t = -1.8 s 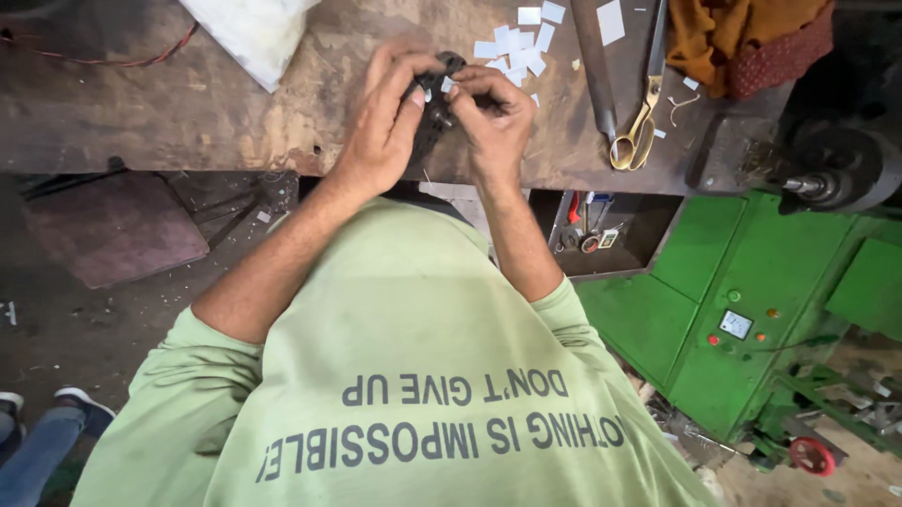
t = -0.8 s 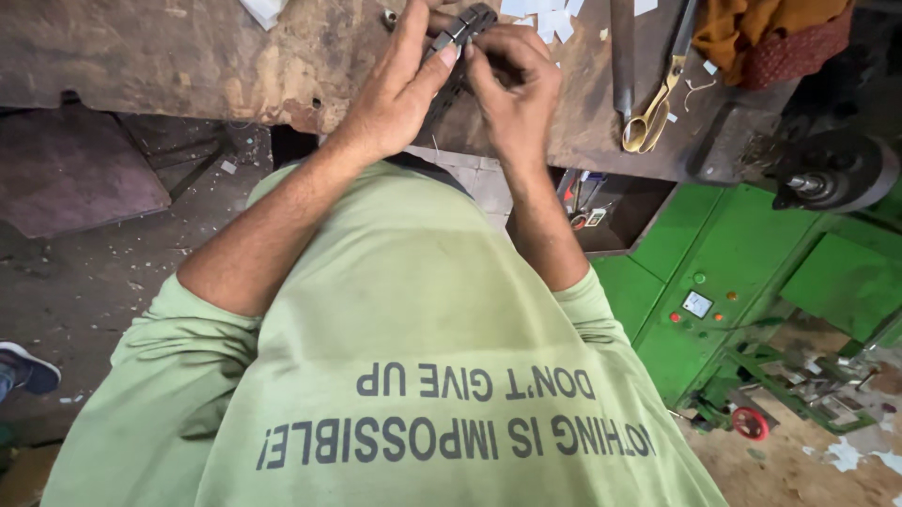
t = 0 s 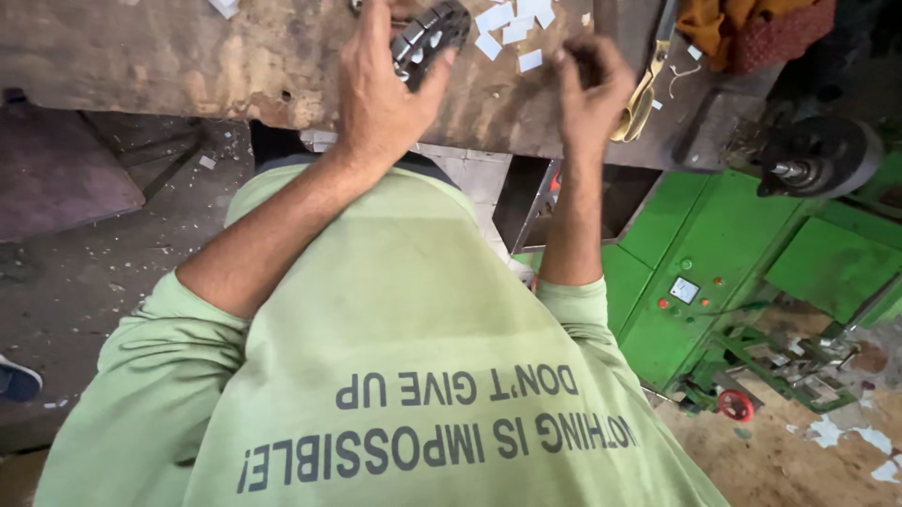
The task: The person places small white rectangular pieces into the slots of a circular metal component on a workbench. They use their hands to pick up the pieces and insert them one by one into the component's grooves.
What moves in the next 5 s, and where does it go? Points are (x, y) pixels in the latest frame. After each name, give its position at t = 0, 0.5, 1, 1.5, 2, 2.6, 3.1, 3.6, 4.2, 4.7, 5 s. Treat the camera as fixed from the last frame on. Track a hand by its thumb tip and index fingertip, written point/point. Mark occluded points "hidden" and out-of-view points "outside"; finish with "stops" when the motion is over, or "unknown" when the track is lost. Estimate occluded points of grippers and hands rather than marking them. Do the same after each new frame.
round slotted dark metal stator with shaft: (427, 39) (429, 51) (434, 118) (433, 118) (438, 119) (428, 76) (447, 73) (458, 68) (451, 58) (451, 54) (446, 44)
small white rectangular piece: (530, 61) (532, 62) (511, 52) (514, 63) (516, 61) (494, 67) (475, 72) (468, 49) (459, 42) (461, 45) hidden
left hand: (443, 55)/outside (432, 54)/outside (452, 146)/(456, 121) (453, 150)/(471, 140) (456, 143)/(467, 122) (437, 87)/(407, 34) (446, 41)/(448, 24) (438, 51)/(462, 37) (447, 39)/outside (440, 45)/outside (430, 51)/outside
right hand: (554, 45)/(563, 33) (536, 69)/(541, 50) (534, 47)/(521, 41) (535, 56)/(522, 50) (538, 54)/(524, 52) outside (478, 93)/(487, 71) (480, 62)/(480, 70) (461, 56)/(467, 61) (461, 57)/(492, 21) (449, 57)/(475, 2)

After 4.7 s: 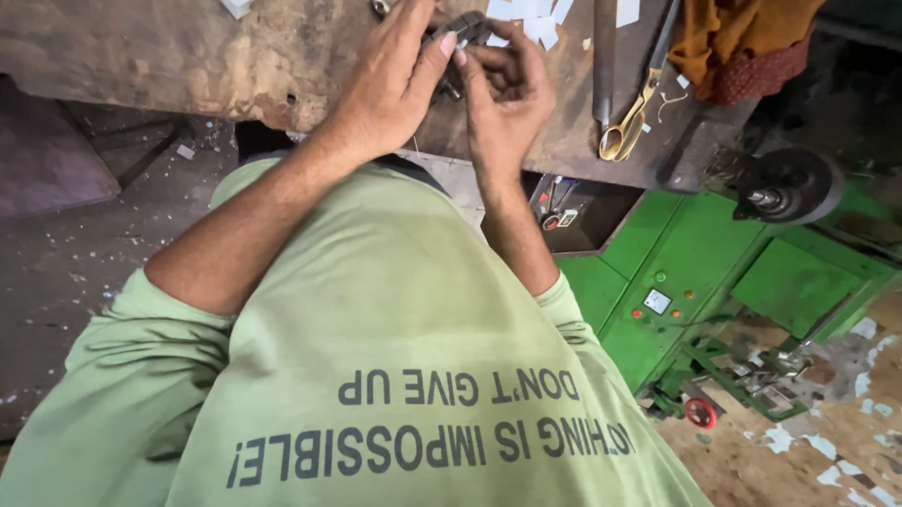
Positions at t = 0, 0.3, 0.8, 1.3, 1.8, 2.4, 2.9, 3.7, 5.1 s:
round slotted dark metal stator with shaft: (454, 51) (449, 40) (454, 97) (459, 102) (457, 51) (463, 57) (474, 64) (468, 53) (462, 49)
small white rectangular piece: hidden hidden hidden hidden (527, 43) (487, 71) (477, 48) stops
left hand: (446, 40)/outside (436, 45)/outside (462, 139)/(475, 62) (458, 118)/(466, 43) (438, 32)/outside (451, 42)/(453, 17) (451, 52)/(478, 43) (459, 47)/(470, 9) (455, 38)/outside
right hand: (463, 55)/(495, 22) (450, 54)/(479, 3) (474, 119)/(494, 91) (476, 103)/(490, 76) (538, 64)/(542, 47) (496, 81)/(504, 64) (475, 56)/(480, 56) (483, 39)/(490, 48) (472, 61)/(478, 43)

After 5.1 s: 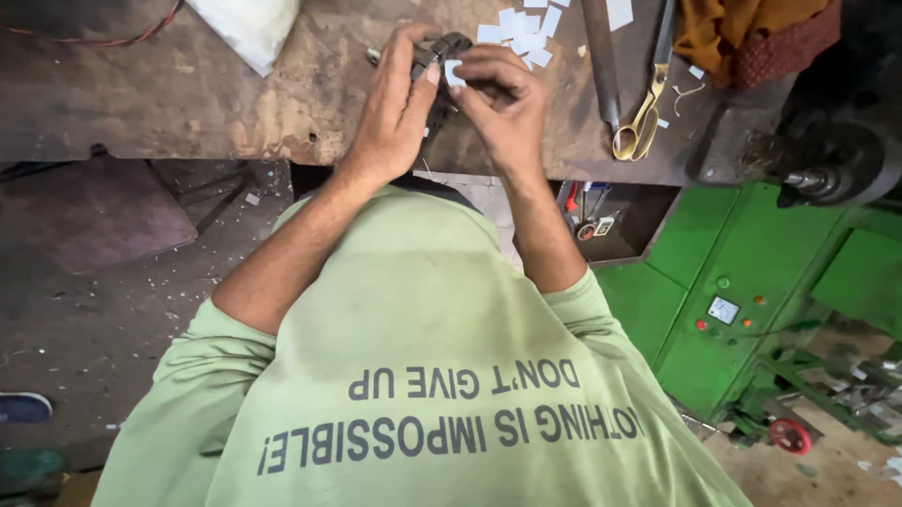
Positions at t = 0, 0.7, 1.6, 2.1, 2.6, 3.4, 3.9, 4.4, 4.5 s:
round slotted dark metal stator with shaft: (440, 79) (437, 73) (420, 84) (414, 84) (414, 75) (442, 125) (443, 126) (446, 124) (444, 114)
left hand: (431, 71)/(432, 32) (432, 75)/(431, 33) (423, 81)/(423, 70) (418, 85)/(411, 66) (406, 92)/(386, 47) (447, 159)/(440, 93) (447, 163)/(448, 101) (446, 152)/(446, 86) (438, 130)/(432, 73)
right hand: (453, 88)/(456, 71) (454, 70)/(462, 78) (435, 79)/(440, 75) (430, 81)/(438, 75) (437, 79)/(448, 49) (468, 124)/(489, 106) (468, 127)/(489, 113) (469, 123)/(489, 104) (467, 110)/(482, 84)

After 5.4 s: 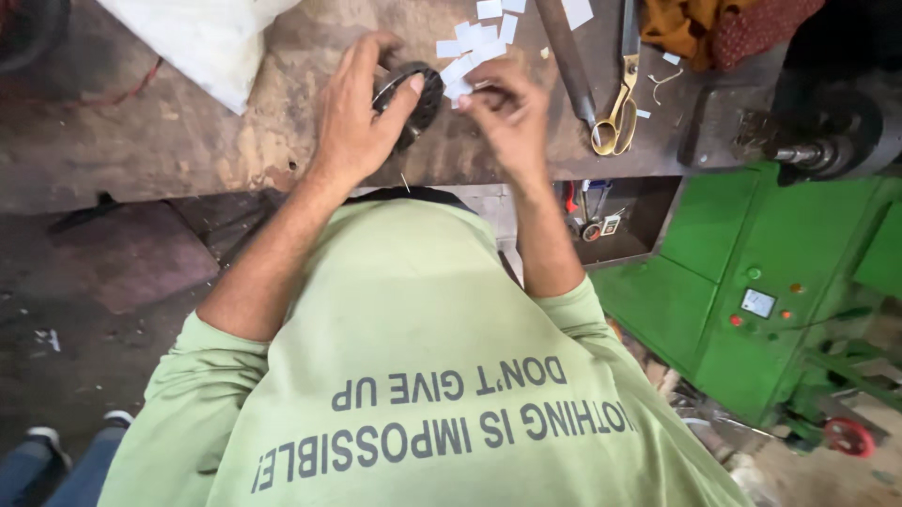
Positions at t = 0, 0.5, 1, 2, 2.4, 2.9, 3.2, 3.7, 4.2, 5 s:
round slotted dark metal stator with shaft: (409, 100) (417, 106) (422, 100) (408, 91) (404, 91) (402, 85) (394, 100) (407, 135) (405, 95) (391, 111)
small white rectangular piece: (458, 93) (434, 83) (431, 94) (420, 85) hidden hidden hidden hidden hidden hidden
left hand: (408, 80)/(393, 48) (400, 90)/(415, 74) (410, 87)/(414, 47) (399, 80)/(391, 34) (395, 83)/(380, 37) (392, 85)/(374, 38) (386, 111)/(366, 55) (420, 174)/(410, 111) (402, 98)/(386, 60) (390, 74)/(387, 53)
right hand: (465, 101)/(472, 81) (431, 101)/(434, 97) (434, 100)/(439, 104) (422, 96)/(426, 91) (414, 98)/(418, 90) (418, 89)/(451, 26) (415, 112)/(422, 73) (442, 145)/(456, 125) (436, 102)/(448, 66) (485, 165)/(486, 158)

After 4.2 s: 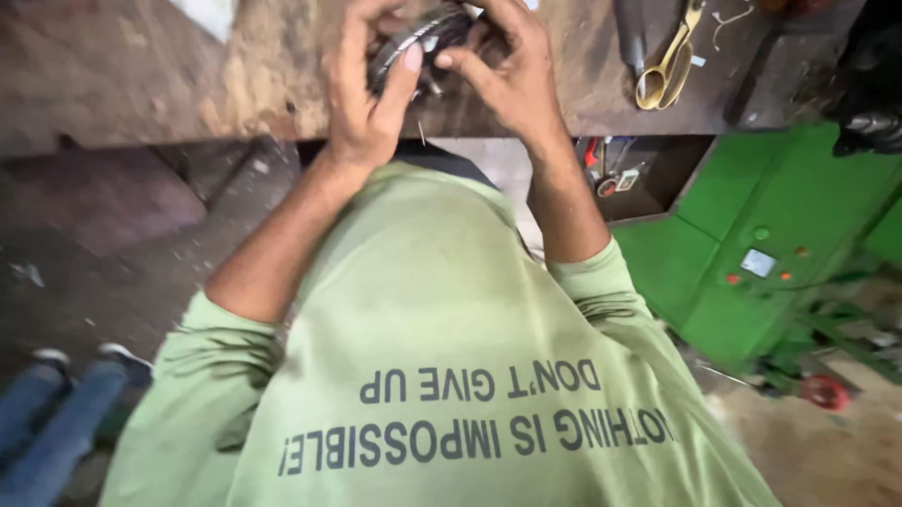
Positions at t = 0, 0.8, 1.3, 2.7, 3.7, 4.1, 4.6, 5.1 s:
round slotted dark metal stator with shaft: (420, 48) (404, 70) (405, 65) (434, 62) (422, 45) (418, 47) (418, 46) (429, 123)
small white rectangular piece: hidden (495, 127) (440, 63) (433, 54) (423, 42) (425, 39) (425, 50) hidden
left hand: (420, 56)/(401, 6) (404, 22)/outside (387, 30)/outside (418, 35)/outside (415, 27)/outside (411, 29)/outside (412, 47)/outside (469, 171)/(454, 114)
right hand: (454, 54)/(470, 8) (505, 128)/(507, 122) (438, 91)/(446, 66) (442, 60)/(446, 64) (430, 59)/(433, 48) (429, 54)/(440, 23) (428, 59)/(435, 3) (466, 143)/(489, 120)

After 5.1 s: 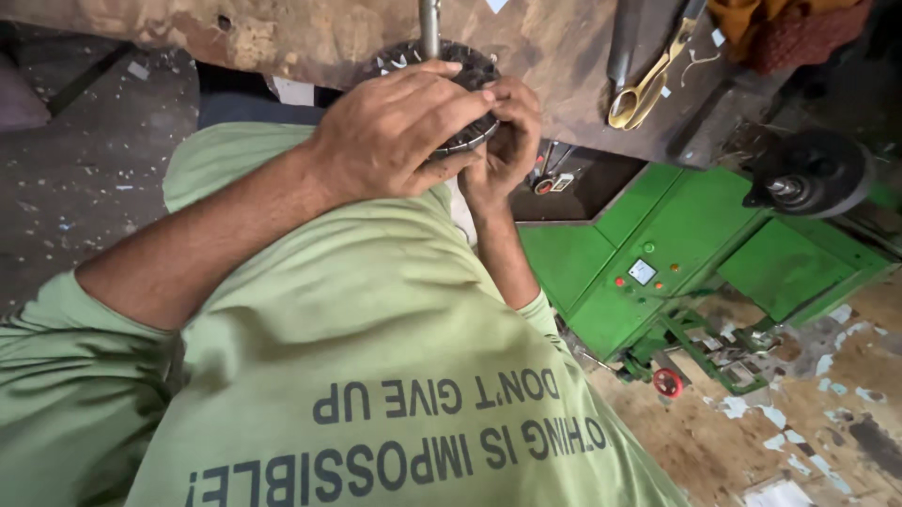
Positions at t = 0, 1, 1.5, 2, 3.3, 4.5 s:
round slotted dark metal stator with shaft: (437, 96) (440, 25) (454, 44) (462, 38) (467, 16) (439, 16)
small white rectangular piece: (503, 3) (503, 3) (543, 124) (495, 44) (469, 3) hidden
left hand: (473, 160)/(480, 97) outside (487, 6)/outside (440, 4)/outside (461, 5)/outside (437, 16)/outside
right hand: (466, 127)/(494, 108) (499, 42)/(514, 22) (523, 158)/(554, 129) (512, 77)/(524, 58) (474, 26)/(480, 29) (452, 24)/outside

